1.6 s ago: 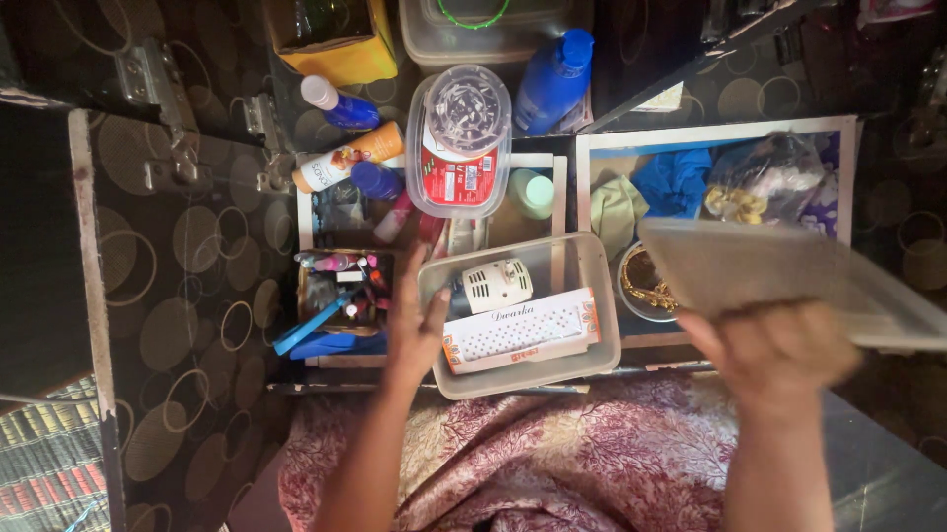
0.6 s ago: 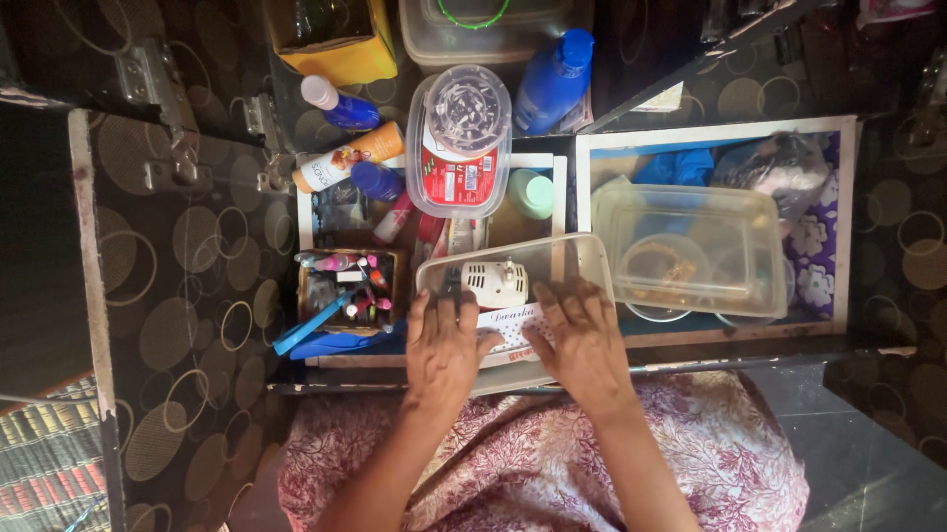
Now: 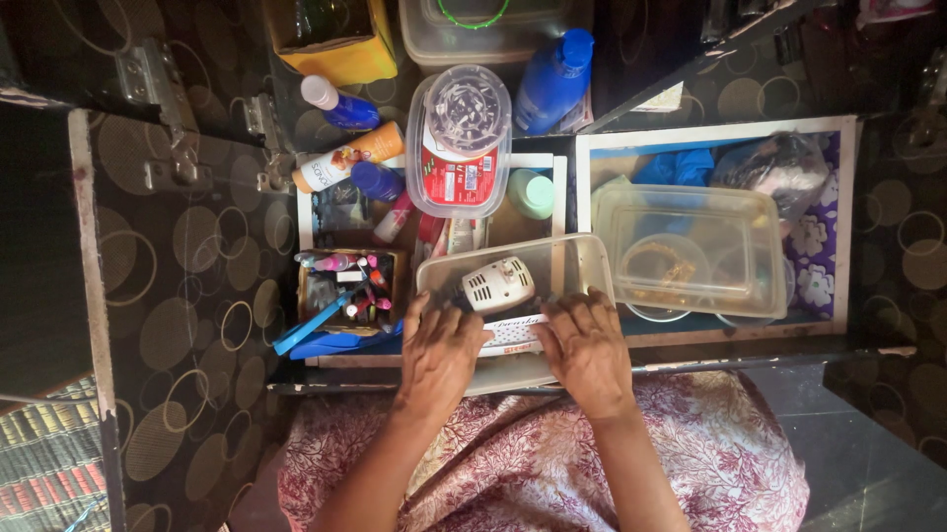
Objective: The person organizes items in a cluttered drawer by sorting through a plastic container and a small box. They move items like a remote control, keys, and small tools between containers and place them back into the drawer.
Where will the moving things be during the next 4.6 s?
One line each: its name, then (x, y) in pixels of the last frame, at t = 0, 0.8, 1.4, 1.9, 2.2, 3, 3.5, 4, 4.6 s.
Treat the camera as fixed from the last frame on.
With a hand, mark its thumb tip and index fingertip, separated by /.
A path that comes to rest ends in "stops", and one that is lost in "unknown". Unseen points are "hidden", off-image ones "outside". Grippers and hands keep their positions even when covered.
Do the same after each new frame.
flat white dotted card packet: (513, 331) (513, 333) (514, 335) (518, 326) (539, 331) (703, 255) (688, 253) (678, 247) (689, 244)
white and red vented plug-in device: (496, 285) (496, 285) (496, 285) (496, 285) (496, 285) (500, 291) (498, 286) (512, 297) (674, 291)
left hand: (492, 337)/(472, 329) (493, 335)/(469, 328) (490, 332)/(476, 323) (472, 328)/(469, 312) (461, 320)/(460, 301) (491, 333)/(481, 287) (491, 334)/(463, 281) (498, 335)/(474, 288) (530, 349)/(507, 289)
right hand: (537, 325)/(549, 303) (534, 329)/(551, 303) (542, 325)/(549, 313) (556, 327)/(557, 304) (680, 307)/(673, 294) (768, 271)/(777, 253) (735, 259)/(742, 232) (682, 283)/(688, 246) (672, 318)/(696, 257)

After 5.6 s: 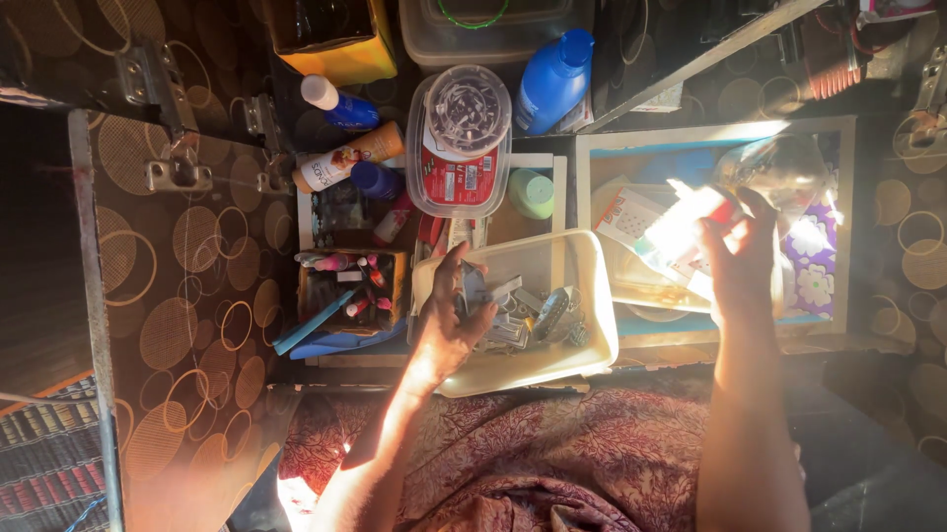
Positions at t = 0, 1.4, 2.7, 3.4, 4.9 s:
white and red vented plug-in device: (695, 222) (622, 176) stops
left hand: (492, 303)/(463, 242) (470, 303)/(489, 265) (489, 302)/(491, 265) (483, 306)/(493, 259) (436, 267)/(444, 245)
right hand: (697, 231)/(737, 192) (539, 318)/(535, 297) (541, 298)/(547, 255) (511, 316)/(529, 252) (553, 325)/(544, 300)

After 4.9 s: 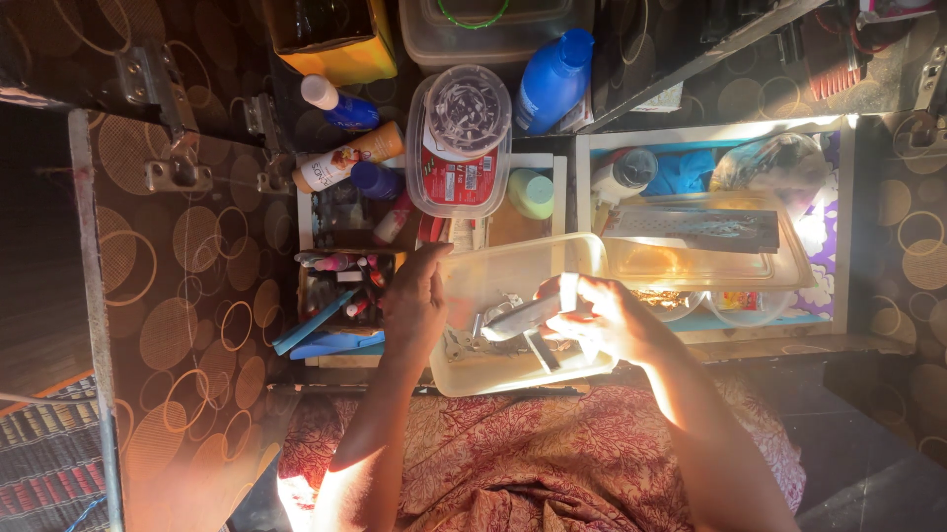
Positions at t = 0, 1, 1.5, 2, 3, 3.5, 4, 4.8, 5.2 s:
translucent plastic lid: (703, 248) (703, 248) (703, 248) (703, 248) (703, 248) (703, 248) (705, 255) (703, 227) (666, 203)
flat white dotted card packet: (692, 226) (692, 226) (692, 226) (673, 241) (714, 118) hidden hidden hidden hidden
bunch of metal hair clips: (528, 316) (511, 298) (525, 305) stops
right hand: (554, 323)/(545, 298) (538, 333)/(541, 299) (680, 282)/(688, 226) (684, 279)/(709, 239) (758, 113)/(752, 104) (660, 104)/(667, 97) (679, 306)/(670, 281) (666, 252)/(670, 226) (607, 206)/(597, 195)

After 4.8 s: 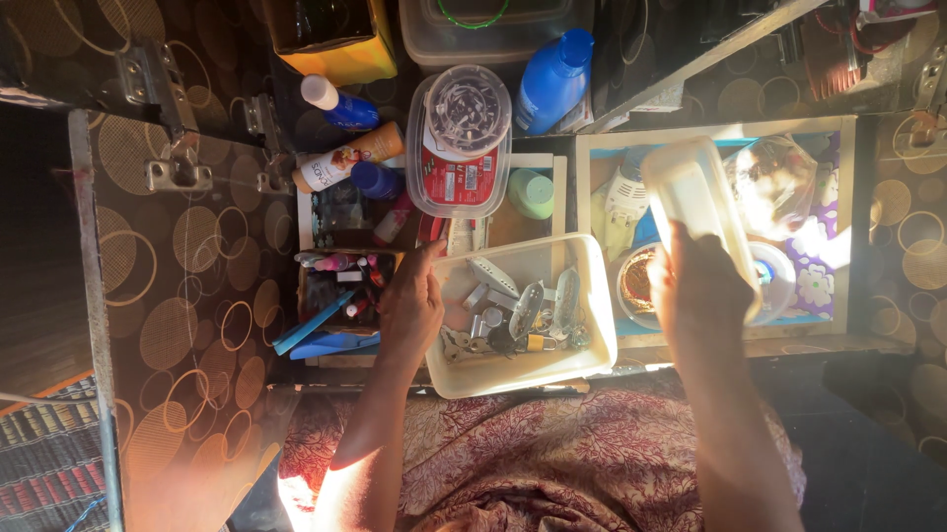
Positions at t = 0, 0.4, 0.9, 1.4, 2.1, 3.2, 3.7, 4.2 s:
translucent plastic lid: (701, 225) (665, 201) (655, 207) (648, 202) stops
bunch of metal hair clips: (525, 304) (525, 304) (525, 304) (516, 304) (514, 304) (675, 206) (646, 199) (646, 199)
left hand: (429, 270)/(438, 240) (432, 268)/(440, 238) (435, 266)/(436, 234) (445, 287)/(426, 245) (442, 308)/(439, 273) (454, 284)/(454, 257) stops
right hand: (665, 251)/(669, 224) (607, 205)/(596, 194) (700, 249)/(733, 222) (549, 315)/(553, 277) (512, 293)/(509, 283) (680, 218)/(696, 195) (620, 233)/(665, 170) (516, 330)/(508, 294)

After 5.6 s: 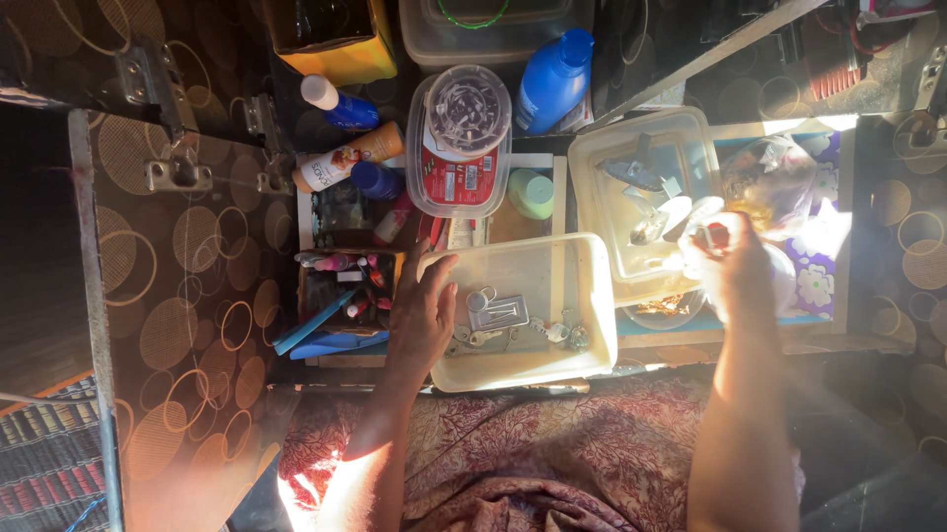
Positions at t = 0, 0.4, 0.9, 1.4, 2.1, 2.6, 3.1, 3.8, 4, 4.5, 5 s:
translucent rectangular plastic container: (518, 313) (515, 313) (510, 307) (510, 308) (506, 312) (512, 319) (513, 321) (513, 321) (513, 321) (511, 321) (501, 321)
keys with oval keychain: (707, 245) (650, 251) (638, 250) stops
left hand: (454, 284)/(451, 254) (478, 301)/(483, 274) (486, 313)/(489, 290) (489, 317)/(484, 302) (473, 324)/(474, 309) (478, 322)/(479, 315) (479, 337)/(474, 327) (483, 355)/(485, 343) (484, 361)/(486, 346) (483, 355)/(483, 341) (470, 341)/(471, 332)
right hand: (682, 242)/(705, 225) (633, 265)/(664, 229) (646, 299)/(659, 276) (624, 344)/(625, 329) (509, 348)/(502, 307) (507, 353)/(509, 337) (518, 334)/(530, 333) (510, 351)/(516, 329) (505, 351)/(507, 333) (504, 350)/(502, 346) (509, 383)/(512, 374)

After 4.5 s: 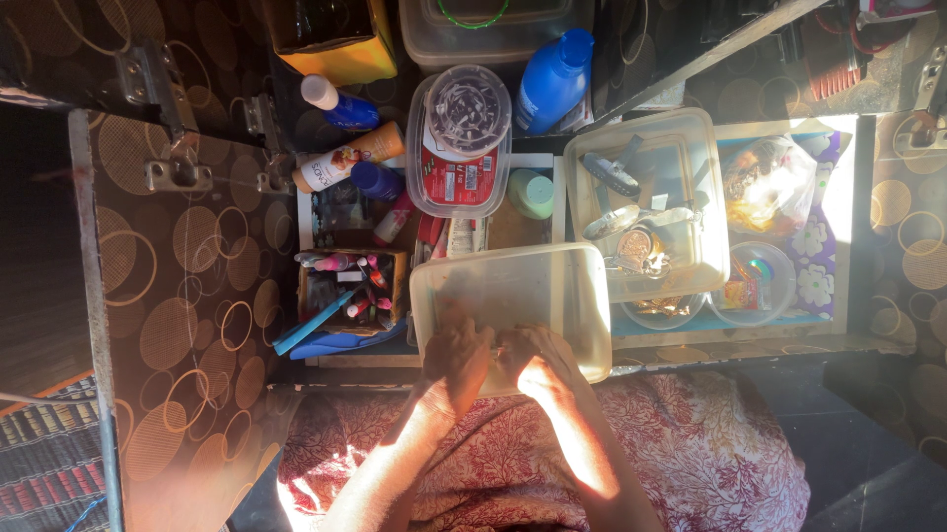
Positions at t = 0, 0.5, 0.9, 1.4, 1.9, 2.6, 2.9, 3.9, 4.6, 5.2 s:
small clear pin case: hidden hidden hidden hidden hidden hidden hidden (497, 336) (517, 339) (517, 348)
left hand: (483, 355)/(482, 341) (470, 341)/(470, 332) (468, 341)/(472, 330) (470, 333)/(472, 302) (466, 326)/(464, 307) (463, 332)/(464, 315) (465, 331)/(467, 320) (513, 360)/(515, 340) (514, 353)/(514, 323) (502, 327)/(516, 300)
right hand: (503, 350)/(502, 346) (508, 384)/(512, 374) (504, 405)/(517, 382) (518, 353)/(520, 342) (516, 353)/(523, 340) (509, 350)/(522, 341) (509, 351)/(521, 340) (531, 335)/(521, 319) (530, 313)/(523, 314) (522, 323)/(522, 305)

